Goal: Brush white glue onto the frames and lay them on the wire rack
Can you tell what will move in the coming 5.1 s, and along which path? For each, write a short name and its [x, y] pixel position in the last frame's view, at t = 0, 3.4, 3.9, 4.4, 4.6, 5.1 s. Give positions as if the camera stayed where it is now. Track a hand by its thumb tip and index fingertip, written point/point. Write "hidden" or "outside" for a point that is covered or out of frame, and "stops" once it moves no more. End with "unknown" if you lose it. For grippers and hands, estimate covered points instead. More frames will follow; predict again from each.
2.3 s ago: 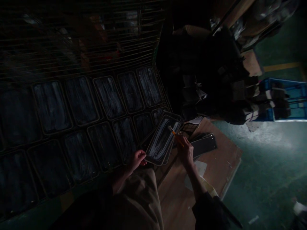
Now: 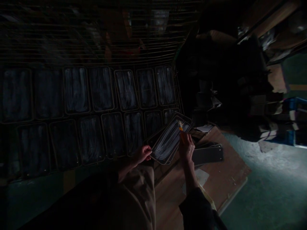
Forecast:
orange-handled glue brush: [181, 129] hidden [194, 138] [188, 133] [190, 134] [180, 148]
black rectangular frame panel: [170, 139] [25, 152] stops

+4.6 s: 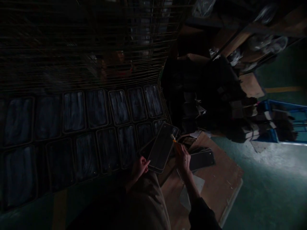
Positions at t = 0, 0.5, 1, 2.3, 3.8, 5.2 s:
orange-handled glue brush: [175, 141] [168, 155] [159, 169] [157, 165] [160, 161] [163, 167]
right hand: [178, 150]/[175, 142] [171, 164]/[167, 160] [162, 173]/[158, 169] [162, 165]/[159, 163] [164, 171]/[159, 165] [167, 175]/[164, 170]

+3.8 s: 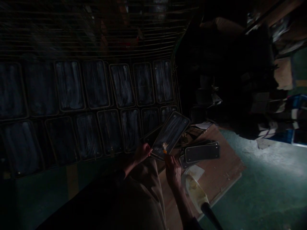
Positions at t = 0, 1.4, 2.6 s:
orange-handled glue brush: [166, 151] [169, 158] [189, 126]
right hand: [169, 162]/[164, 156] [172, 166]/[169, 161] [191, 134]/[188, 128]

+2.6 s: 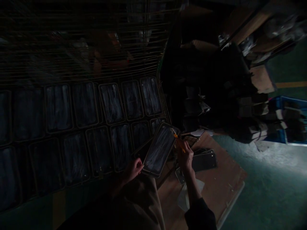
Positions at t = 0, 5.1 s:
orange-handled glue brush: [176, 137] [121, 212]
black rectangular frame panel: [161, 149] [28, 174]
left hand: [144, 165]/[141, 167] [3, 171]/[7, 175]
right hand: [178, 145]/[175, 139] [118, 223]/[128, 209]

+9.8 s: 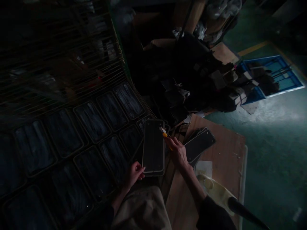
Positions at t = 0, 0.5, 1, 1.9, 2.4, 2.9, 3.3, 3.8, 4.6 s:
orange-handled glue brush: [166, 135] [162, 134] [157, 171] [149, 162] [159, 133] [156, 152] [159, 140] [158, 175] [163, 168]
right hand: [169, 145]/[163, 137] [167, 142]/[160, 136] [160, 178]/[154, 175] [155, 169]/[147, 167] [164, 139]/[160, 137] [163, 159]/[154, 156] [165, 147]/[159, 143] [162, 185]/[157, 181] [167, 174]/[161, 169]

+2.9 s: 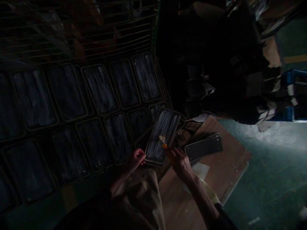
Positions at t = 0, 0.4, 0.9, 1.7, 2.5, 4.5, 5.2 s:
orange-handled glue brush: [165, 146] [174, 135] [162, 170] [168, 165] [182, 124] [180, 138] [177, 137]
black rectangular frame panel: [163, 135] [163, 136] [163, 135] [163, 136] [162, 139] [64, 158] [64, 158]
left hand: [147, 155]/[143, 155] [148, 155]/[144, 156] [148, 155]/[143, 155] [148, 156]/[145, 155] [147, 157]/[147, 148] [87, 184]/[83, 188] [139, 147]/[136, 149]
right hand: [172, 156]/[163, 151] [178, 145]/[172, 139] [165, 181]/[159, 175] [171, 172]/[166, 165] [183, 134]/[179, 127] [182, 147]/[180, 141] [180, 149]/[176, 140]

